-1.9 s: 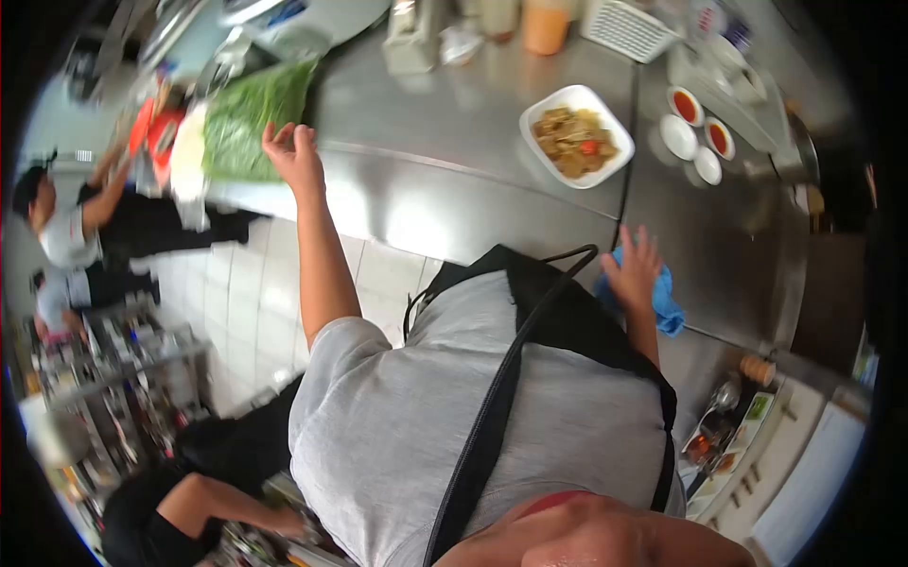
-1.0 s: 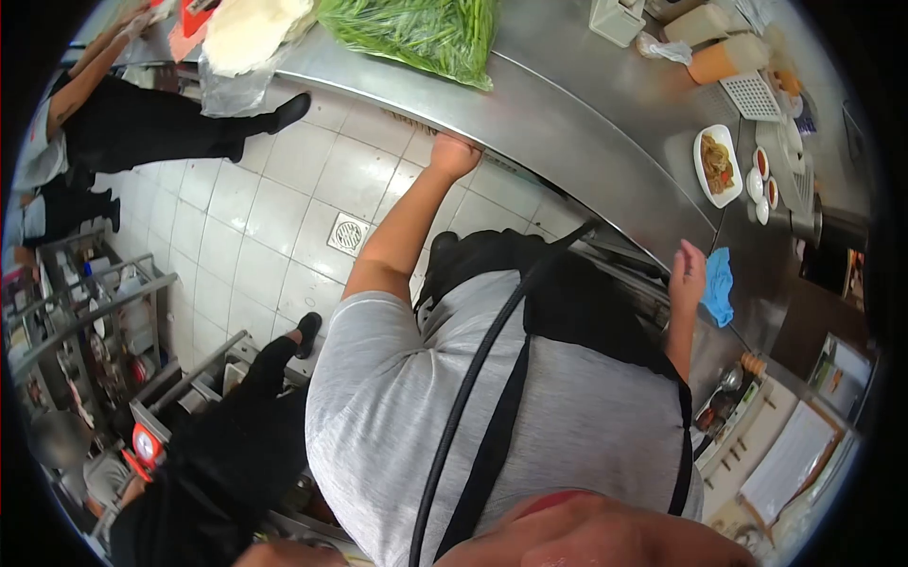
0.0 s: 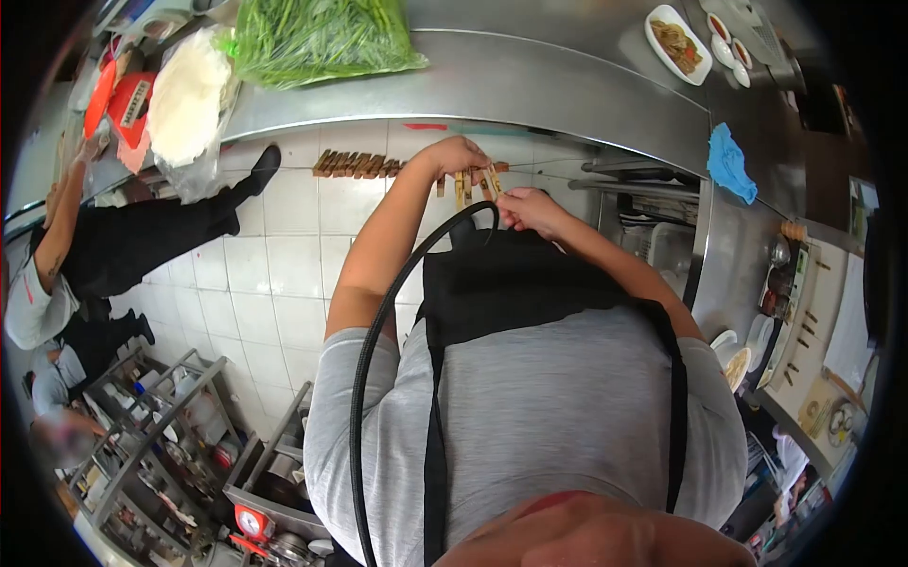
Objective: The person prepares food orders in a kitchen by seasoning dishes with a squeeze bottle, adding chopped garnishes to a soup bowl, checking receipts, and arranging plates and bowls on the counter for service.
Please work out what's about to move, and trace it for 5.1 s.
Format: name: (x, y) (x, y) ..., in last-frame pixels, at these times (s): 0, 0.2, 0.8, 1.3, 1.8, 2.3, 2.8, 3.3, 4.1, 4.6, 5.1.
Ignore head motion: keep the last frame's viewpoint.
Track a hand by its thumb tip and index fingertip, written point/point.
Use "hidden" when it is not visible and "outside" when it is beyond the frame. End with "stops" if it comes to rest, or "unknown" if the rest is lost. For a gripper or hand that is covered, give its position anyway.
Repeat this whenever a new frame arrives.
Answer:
square white dish of stir-fry: (677, 44) (677, 44) (677, 44) (677, 44) (685, 58) (757, 139) (792, 161) stops
numbered wooden clothespin: (491, 181) (542, 180) (762, 130) (751, 76) (730, 65) (781, 168) (799, 190) stops
left hand: (487, 159)/(484, 167) (486, 154)/(469, 139) (744, 117)/(754, 111) (724, 50)/(723, 32) (665, 33)/(663, 41) (762, 81)/(755, 75) unknown
right hand: (499, 199)/(499, 210) (553, 203)/(557, 214) (764, 149)/(774, 143) (764, 84)/(758, 77) (728, 74)/(715, 74) (758, 164)/(752, 154) (787, 164)/(782, 162) (795, 172)/(783, 167) (755, 140)/(759, 132) (762, 157)/(762, 154) (761, 156)/(763, 156)

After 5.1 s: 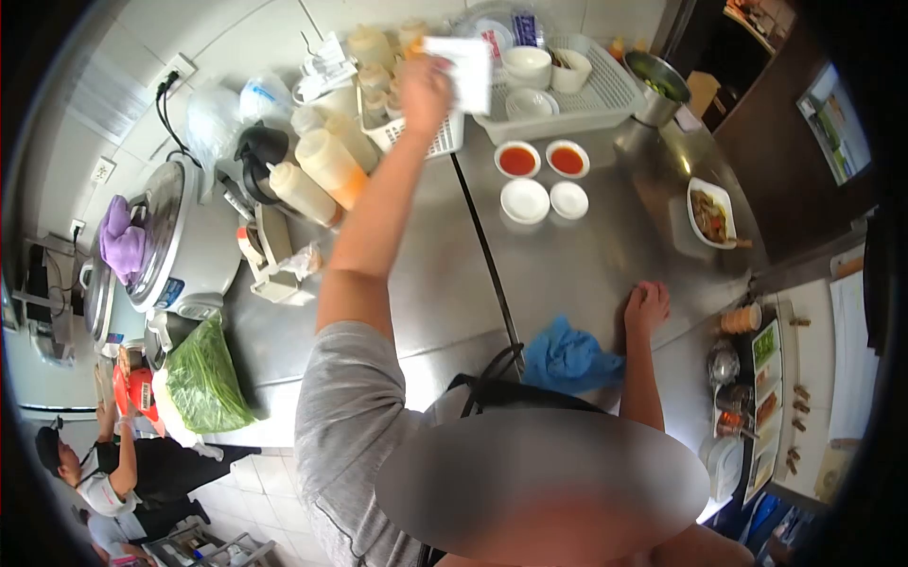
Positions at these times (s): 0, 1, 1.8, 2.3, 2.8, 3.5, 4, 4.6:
paper receipt: (460, 74) outside hidden hidden hidden hidden hidden hidden
left hand: (435, 75)/(444, 67) outside unknown
right hand: (639, 290)/(643, 286) (642, 295)/(645, 291) (639, 294)/(644, 291) (641, 295)/(644, 294) (642, 296)/(644, 295) (640, 302)/(643, 294) (634, 298)/(636, 287) (328, 417)/(321, 408)

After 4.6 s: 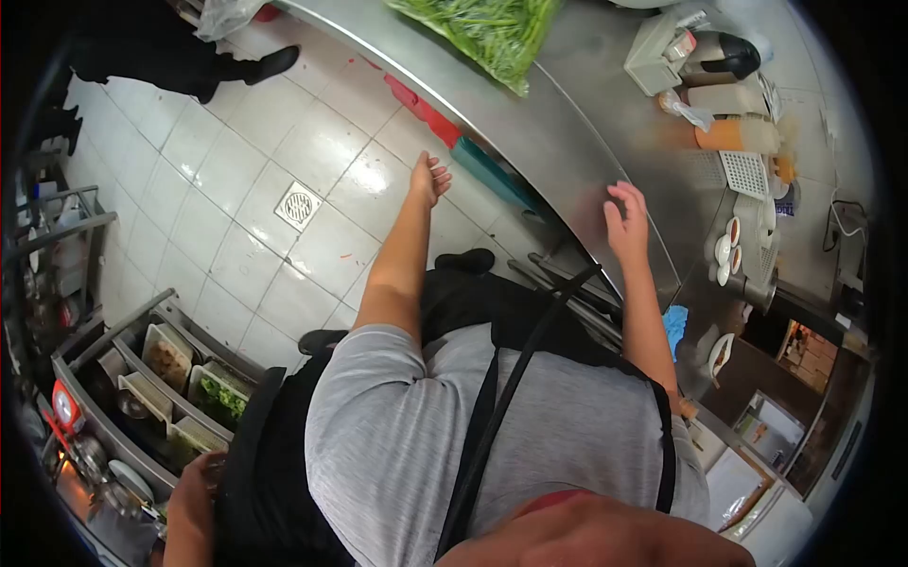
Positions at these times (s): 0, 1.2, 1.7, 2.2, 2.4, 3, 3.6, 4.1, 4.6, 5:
left hand: (423, 151)/(438, 160) (408, 137)/(431, 132) (406, 139)/(426, 138) (404, 134)/(425, 133) (384, 114)/(411, 111) (366, 118)/(399, 100) (365, 127)/(396, 107) (363, 128)/(395, 109) (366, 127)/(398, 111) (385, 131)/(417, 123)
right hand: (611, 204)/(613, 190) (580, 186)/(589, 166) stops

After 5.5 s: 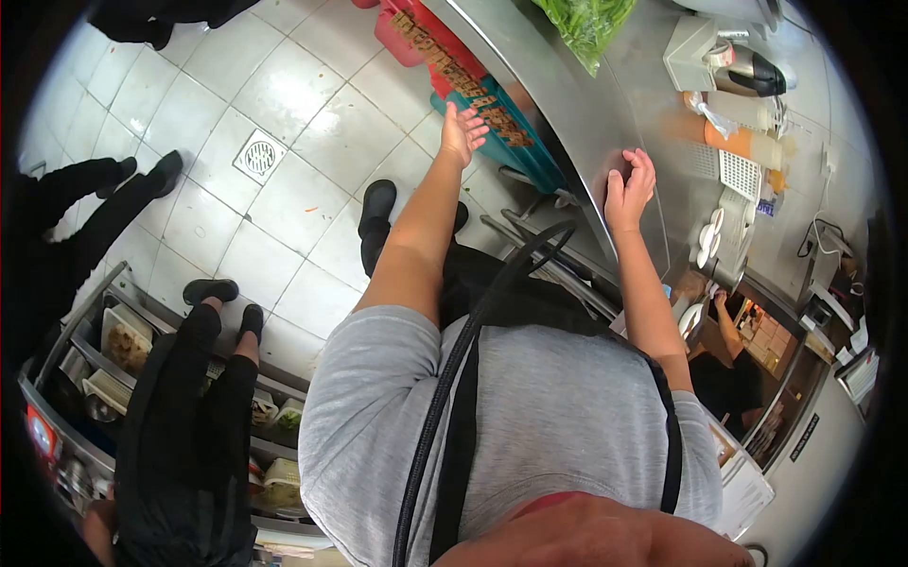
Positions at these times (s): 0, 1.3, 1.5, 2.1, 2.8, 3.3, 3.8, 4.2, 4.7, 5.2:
blue cloth: (660, 308) (660, 308) (660, 308) (650, 337) (550, 466) (533, 476) (584, 443) (604, 411) (603, 408) (602, 399)
large white bowl of noodle soup: hidden (555, 457) (555, 457) (555, 457) (555, 457) (557, 455) (605, 419) (634, 386) stops
round white plate: hidden (560, 433) (560, 433) (560, 433) (560, 433) (557, 442) (601, 417) (624, 395) (630, 391) (637, 400)
left hand: (448, 101)/(476, 109) (451, 145)/(448, 152) (405, 167)/(408, 158) (461, 206)/(455, 194) (614, 420)/(605, 412) (580, 440)/(577, 433) (625, 401)/(618, 392) (642, 366)/(641, 353) (656, 348)/(650, 342) (652, 350)/(644, 349)
right hand: (614, 172)/(626, 154) (623, 202)/(640, 188) (654, 259)/(671, 254) (640, 329)/(646, 322) (537, 464)/(541, 459) (530, 476)/(529, 469) (586, 441)/(584, 435) (606, 405)/(606, 404) (610, 400)/(615, 399) (600, 399)/(606, 393)

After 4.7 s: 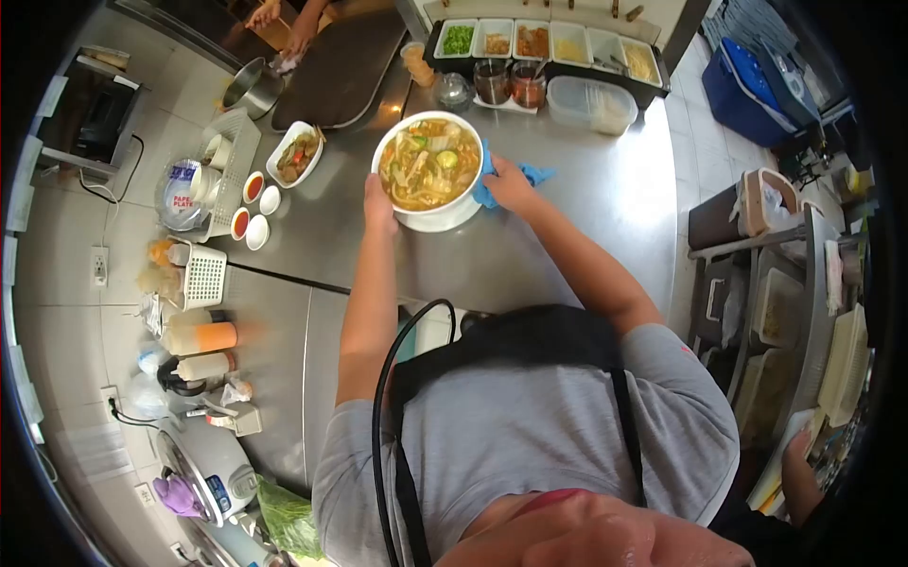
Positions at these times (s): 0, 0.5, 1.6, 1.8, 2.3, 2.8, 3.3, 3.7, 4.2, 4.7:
blue cloth: (506, 180) (481, 236) (467, 150) (475, 180) (500, 194) (480, 242) (488, 204) (428, 236) (424, 242) (616, 172)
round white plate: (434, 223) (435, 230) (450, 218) (449, 225) (464, 216) (433, 231) (442, 207) stops
left hand: (372, 177)/(381, 173) (378, 184)/(393, 179) (392, 196)/(376, 192) (393, 193)/(377, 191) (419, 205)/(396, 211) (390, 194)/(400, 194) (414, 217)/(443, 216) (379, 210)/(397, 210) (381, 207)/(394, 208) (380, 205)/(378, 203)
right hand: (485, 180)/(484, 153) (490, 225)/(477, 215) (463, 123)/(465, 112) (479, 165)/(482, 148) (496, 153)/(485, 141) (494, 213)/(478, 193) (498, 197)/(490, 186) (426, 236)/(414, 221) (432, 247)/(425, 240) (628, 151)/(627, 142)

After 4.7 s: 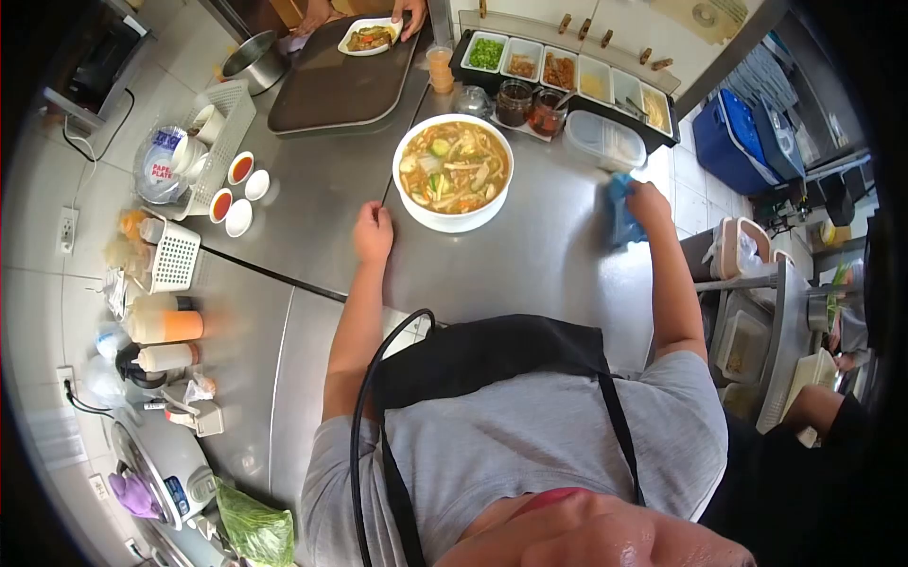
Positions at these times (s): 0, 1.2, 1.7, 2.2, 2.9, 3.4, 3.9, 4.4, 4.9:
blue cloth: (621, 210) hidden (596, 199) stops
pinch of chopped green onion: hidden hidden (455, 162) (454, 181) stops
left hand: (384, 207)/(381, 205) (386, 208)/(385, 209) (386, 211)/(384, 211) (386, 210)/(385, 211) (386, 208)/(386, 209) (386, 208)/(385, 209) (387, 210)/(385, 210) (400, 180)/(394, 155) (401, 177)/(405, 158)
right hand: (634, 191)/(633, 183) (483, 42)/(481, 43) (452, 135)/(440, 135) (455, 140)/(456, 135) (534, 53)/(536, 56) (546, 71)/(544, 71) (539, 69)/(529, 69) (546, 56)/(546, 57) (515, 160)/(514, 161)

